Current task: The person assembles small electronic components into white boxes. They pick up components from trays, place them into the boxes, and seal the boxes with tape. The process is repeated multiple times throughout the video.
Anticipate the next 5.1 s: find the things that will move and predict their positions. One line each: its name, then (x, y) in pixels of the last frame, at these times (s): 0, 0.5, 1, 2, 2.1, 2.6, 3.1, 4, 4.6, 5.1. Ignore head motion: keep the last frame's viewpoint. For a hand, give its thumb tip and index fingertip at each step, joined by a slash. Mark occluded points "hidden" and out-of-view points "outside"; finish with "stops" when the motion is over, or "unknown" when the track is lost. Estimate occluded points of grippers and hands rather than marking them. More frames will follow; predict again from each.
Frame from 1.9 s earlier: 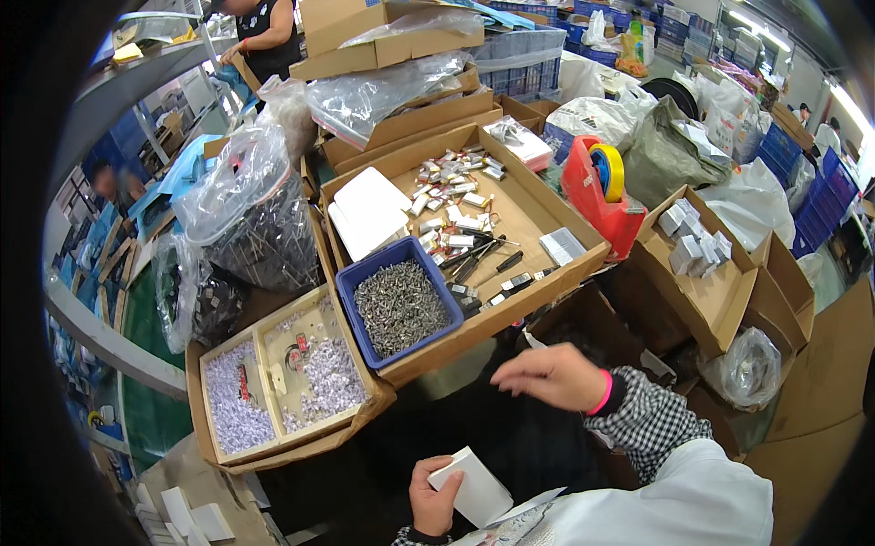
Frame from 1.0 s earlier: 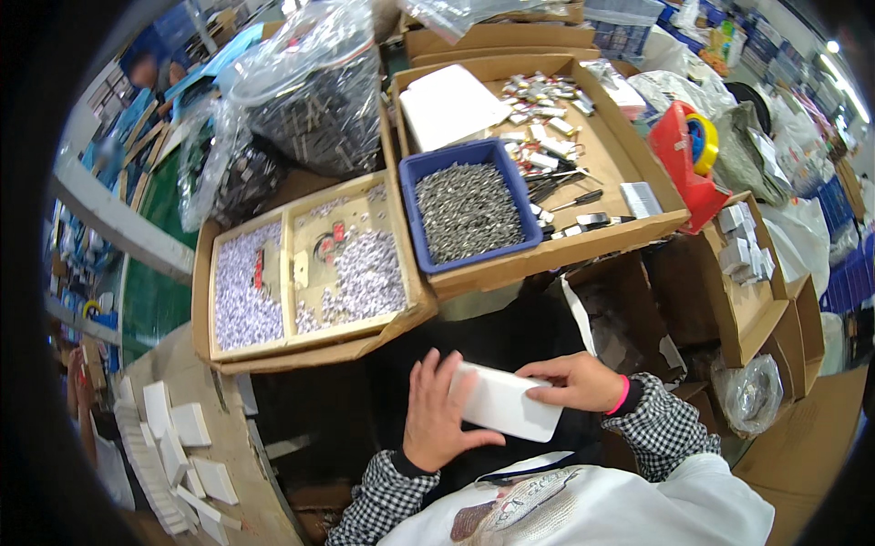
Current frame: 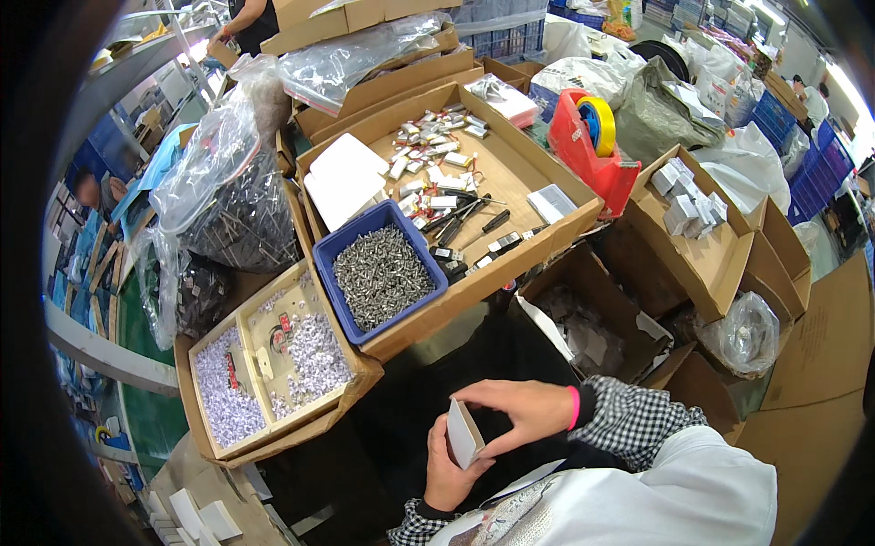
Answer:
small white cardboard box: (465, 434) (480, 416) (470, 426) (455, 432) (453, 433) (458, 436) (451, 436) (458, 440) (439, 436) (457, 452)
small clear plastic packet: (551, 205) (551, 205) (552, 206) (553, 210) (549, 209) (547, 204) (460, 125) (452, 132) (363, 369) hidden
left hand: (497, 458)/(446, 414) (521, 445)/(472, 392) (497, 457)/(466, 404) (437, 449)/(472, 410) (434, 451)/(470, 410) (436, 452)/(468, 405) (426, 452)/(462, 406) (438, 458)/(465, 409) (407, 459)/(454, 409) (427, 463)/(481, 421)
right hand: (486, 453)/(454, 393) (499, 442)/(476, 386) (501, 234)/(495, 223) (552, 200)/(542, 199) (549, 198)/(539, 197) (551, 195)/(547, 186) (467, 115)/(464, 112) (471, 132)/(465, 113) (434, 327)/(405, 332) (460, 442)/(422, 443)

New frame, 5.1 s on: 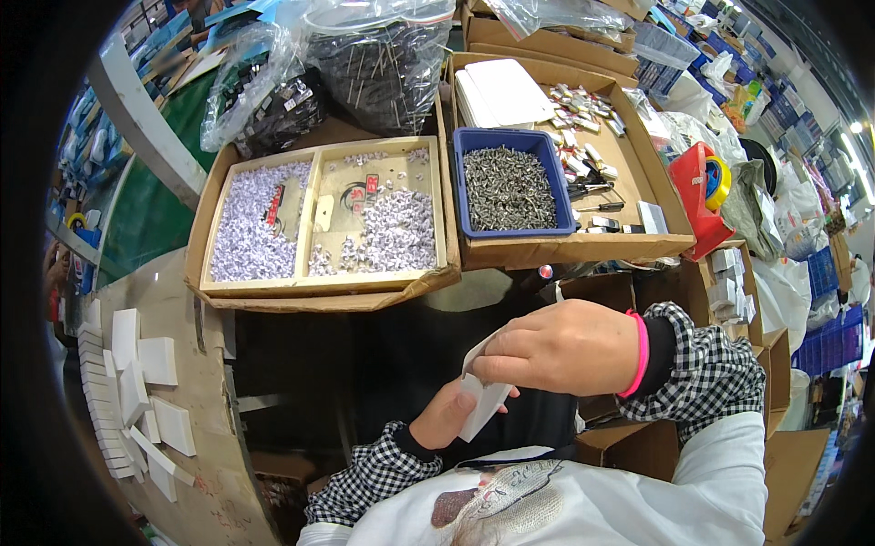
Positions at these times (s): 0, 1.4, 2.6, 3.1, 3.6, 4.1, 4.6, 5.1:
small white cardboard box: (483, 393) (492, 377) (476, 373) (478, 366) (471, 378) (460, 370) (457, 391) (451, 387)
small black screwdriver: (606, 207) (606, 207) hidden hidden (514, 360) (456, 359) (461, 373) hidden
left hand: (460, 390)/(511, 374) (467, 384)/(506, 348) (458, 386)/(496, 353) (450, 402)/(488, 340) (459, 421)/(483, 338) (446, 414)/(468, 331) (481, 435)/(448, 336) (465, 394)/(449, 337)
right hand: (520, 379)/(487, 364) (511, 368)/(502, 355) (605, 223)/(597, 211) (613, 206)/(607, 201) (507, 359)/(493, 350) (459, 376)/(460, 334) (469, 384)/(466, 341) (455, 396)/(443, 364)

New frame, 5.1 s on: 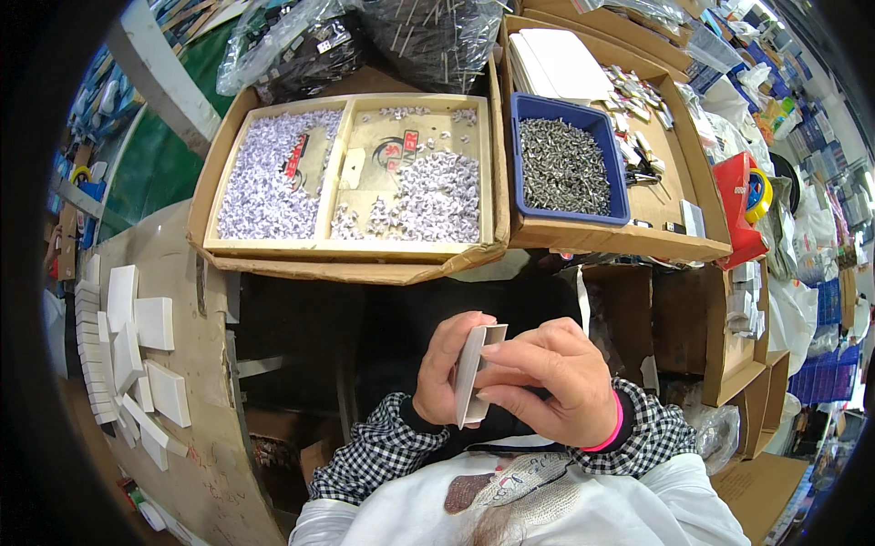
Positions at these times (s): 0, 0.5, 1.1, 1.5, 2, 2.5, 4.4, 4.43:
small white cardboard box: (476, 373) (462, 357) (457, 347) (477, 357) (492, 382) (484, 367) (430, 359) (429, 358)
small metal screw: hidden hidden (567, 170) (494, 350) hidden hidden hidden hidden
left hand: (492, 381)/(479, 318) (436, 411)/(477, 312) (426, 395)/(481, 309) (469, 426)/(487, 305) (503, 439)/(498, 324) (456, 418)/(506, 330) (397, 397)/(448, 325) (397, 397)/(448, 325)
right hand: (489, 389)/(485, 355) (590, 173)/(585, 158) (575, 169)/(575, 161) (514, 358)/(504, 339) (565, 364)/(565, 351) (551, 380)/(545, 367) (325, 139)/(320, 134) (323, 141)/(319, 136)

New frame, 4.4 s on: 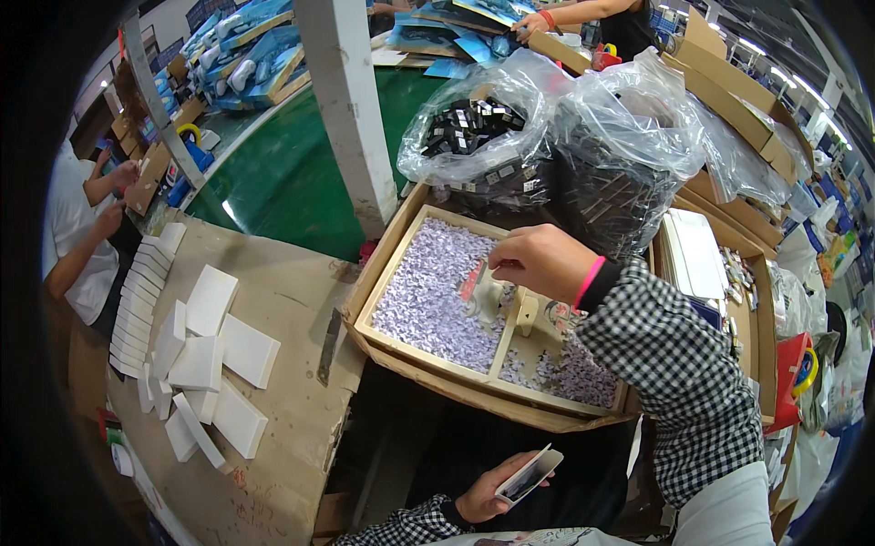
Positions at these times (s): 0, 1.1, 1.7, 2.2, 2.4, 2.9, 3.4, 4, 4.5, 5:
small white cardboard box: (529, 476) (526, 482) (581, 493) (569, 504) (562, 507) (565, 516) (573, 522) (580, 515) (567, 523) (554, 519)
left hand: (502, 503)/(546, 451) (506, 504)/(560, 440) (553, 500)/(603, 469) (550, 497)/(554, 476) (544, 504)/(548, 487) (555, 508)/(555, 497) (562, 522)/(576, 505) (581, 536)/(575, 479) (564, 531)/(571, 493) (539, 520)/(552, 500)
right hand: (502, 275)/(495, 265) (571, 484)/(553, 471) (641, 491)/(654, 475) (587, 511)/(595, 493) (582, 513)/(588, 499) (589, 509)/(588, 492) (593, 521)/(592, 510) (594, 507)/(595, 496) (583, 515)/(584, 502) (570, 517)/(573, 502)

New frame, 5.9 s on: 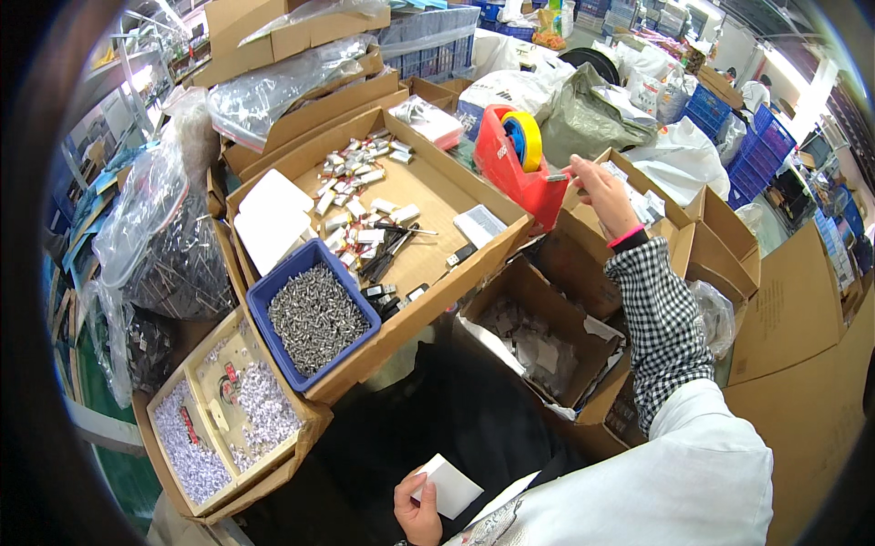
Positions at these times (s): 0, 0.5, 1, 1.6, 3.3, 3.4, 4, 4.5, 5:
small white cardboard box: (448, 486) (447, 487) (448, 486) (449, 483) (407, 502) (382, 514) outside hidden hidden
piece of clear tape: hidden (559, 155) (563, 184) (558, 187) hidden hidden hidden hidden hidden
left hand: (433, 486)/(424, 476) (431, 487)/(422, 476) (436, 488)/(423, 475) (429, 484)/(424, 471) (394, 500)/(378, 491) (357, 521)/(339, 513) outside (392, 504)/(395, 500) (379, 501)/(381, 493)
right hand: (574, 166)/(566, 167) (566, 149)/(551, 153) (573, 186)/(561, 192) (562, 197)/(552, 198) (442, 462)/(428, 446) (432, 458)/(420, 445) (411, 481)/(402, 478) (326, 296)/(325, 293) (285, 198)/(311, 203)

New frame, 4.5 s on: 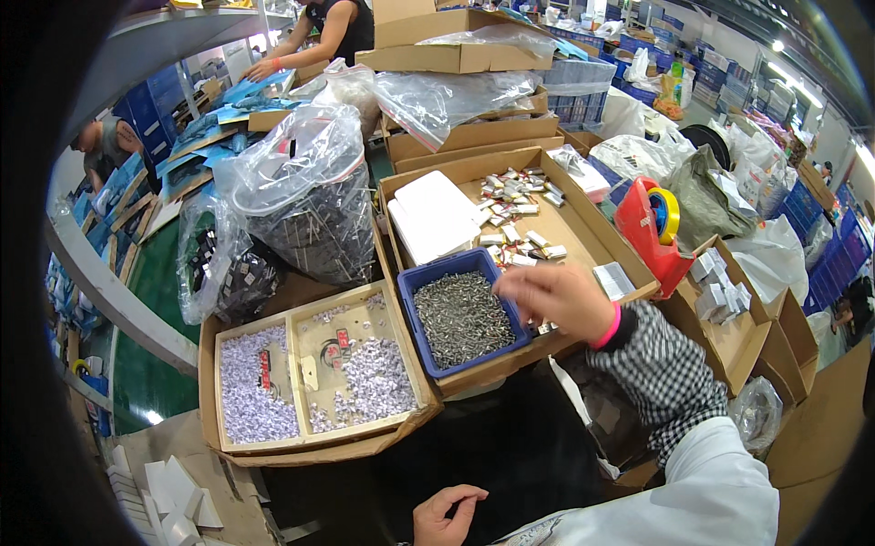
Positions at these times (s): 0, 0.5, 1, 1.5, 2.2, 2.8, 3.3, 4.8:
small white cardboard box: (437, 214) (439, 207) (408, 463) (471, 486) (484, 466) (501, 475) (509, 477) (528, 497)
left hand: (469, 495)/(476, 491) (453, 490)/(458, 483) (382, 520)/(406, 423) (500, 525)/(469, 440) (508, 514)/(480, 430) (477, 488)/(487, 457) (490, 487)/(476, 461) (517, 491)/(509, 475)
right hand: (504, 292)/(496, 290) (463, 197)/(479, 210) (467, 455)/(467, 457) (492, 492)/(475, 472) (518, 482)/(509, 465) (541, 469)/(522, 439) (528, 466)/(522, 433) (539, 478)/(529, 468)

